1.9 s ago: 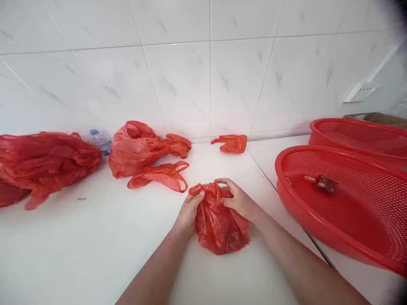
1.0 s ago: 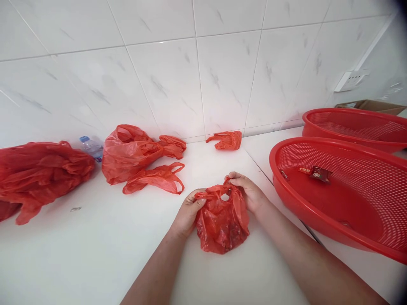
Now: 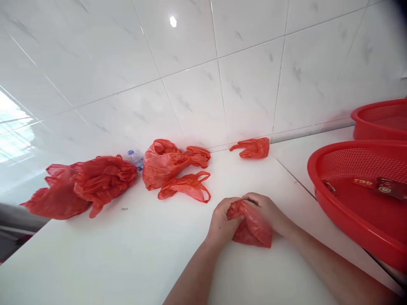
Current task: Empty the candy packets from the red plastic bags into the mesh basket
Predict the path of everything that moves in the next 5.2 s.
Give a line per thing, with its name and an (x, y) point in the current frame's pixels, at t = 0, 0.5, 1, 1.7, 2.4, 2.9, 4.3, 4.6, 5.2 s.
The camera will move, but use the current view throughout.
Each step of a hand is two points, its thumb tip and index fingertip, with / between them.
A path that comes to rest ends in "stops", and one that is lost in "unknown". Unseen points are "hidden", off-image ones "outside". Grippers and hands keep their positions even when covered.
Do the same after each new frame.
red plastic bag: (250, 225) (174, 234) (136, 225) stops
red plastic bag: (184, 186) (184, 186) (184, 186) (223, 193) (223, 184) (223, 185) (238, 201) (236, 211) (245, 217)
left hand: (244, 218)/(243, 201) (166, 221)/(164, 208) (202, 200)/(191, 182) (222, 200)/(223, 201) (193, 199)/(188, 189) (211, 200)/(213, 204) (247, 225)/(260, 221) (238, 214)/(235, 193) (237, 233)/(243, 201)
right hand: (245, 203)/(241, 205) (249, 194)/(246, 195) (249, 196)/(247, 197) (239, 206)/(233, 205) (259, 189)/(259, 191) (263, 194)/(252, 184) unknown

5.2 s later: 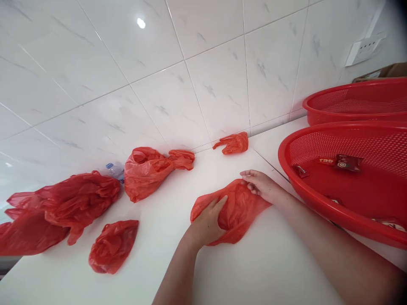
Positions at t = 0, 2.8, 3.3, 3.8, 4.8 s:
red plastic bag: (231, 212) (226, 200) (227, 200) (226, 201) (224, 199)
dark red candy packets: (346, 163) hidden (320, 168) (326, 181) (218, 198)
left hand: (224, 230)/(227, 197) (192, 198)/(189, 192) stops

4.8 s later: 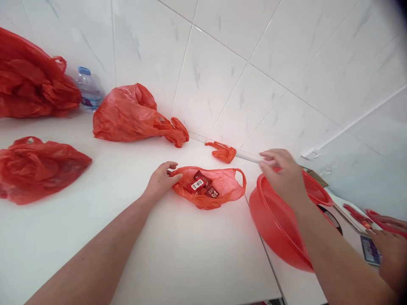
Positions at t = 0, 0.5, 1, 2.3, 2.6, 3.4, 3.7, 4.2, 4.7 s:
red plastic bag: (207, 188) (208, 188) (207, 188) (204, 189) (210, 192) (208, 198) (208, 209) (215, 208) (213, 221)
left hand: (181, 174)/(178, 167) (181, 173)/(177, 167) (181, 174)/(178, 167) (169, 170)/(167, 162) (166, 161)/(164, 158) (192, 189)/(189, 161) (191, 179)/(191, 172) (187, 172)/(186, 168) (208, 187)/(204, 188)

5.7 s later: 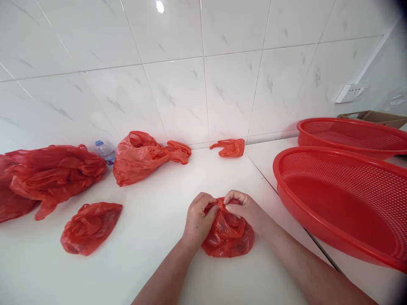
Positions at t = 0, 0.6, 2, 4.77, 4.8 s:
red plastic bag: (228, 232) (231, 230) (230, 204) (106, 229) (106, 229)
left hand: (215, 206)/(219, 207) (221, 215)/(223, 217) (217, 213)/(209, 194) unknown
right hand: (227, 205)/(227, 205) (233, 203)/(227, 200) (253, 181)/(251, 180) (229, 175)/(228, 179) (225, 178)/(225, 181)

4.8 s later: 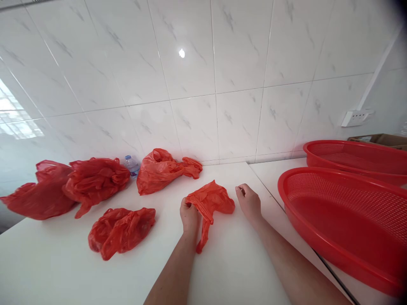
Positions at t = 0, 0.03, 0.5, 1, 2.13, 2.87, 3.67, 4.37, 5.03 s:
red plastic bag: hidden hidden (209, 196) (224, 198) (218, 201) (217, 207) (225, 217) (226, 214) (236, 213)
right hand: (236, 189)/(236, 193) (233, 191)/(233, 195) (236, 204)/(234, 199) (244, 194)/(243, 193) unknown

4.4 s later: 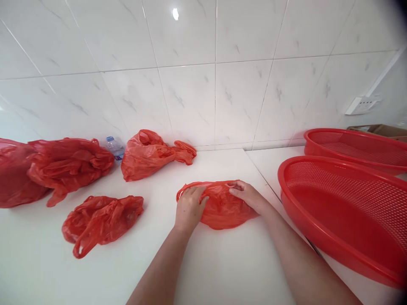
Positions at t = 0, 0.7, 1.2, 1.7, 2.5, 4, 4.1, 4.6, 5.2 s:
red plastic bag: (220, 204) (230, 203) (219, 208) (223, 203) (217, 199) (227, 209) (227, 208) (228, 213) (218, 217)
left hand: (208, 199)/(209, 192) (221, 207)/(225, 211) (214, 215)/(208, 199) unknown
right hand: (230, 190)/(228, 187) (238, 190)/(238, 194) (227, 198)/(227, 196) (230, 191)/(232, 197) (225, 194)/(222, 182) (227, 199)/(217, 198) (228, 198)/(217, 197) (224, 202)/(217, 200) (227, 190)/(223, 187)

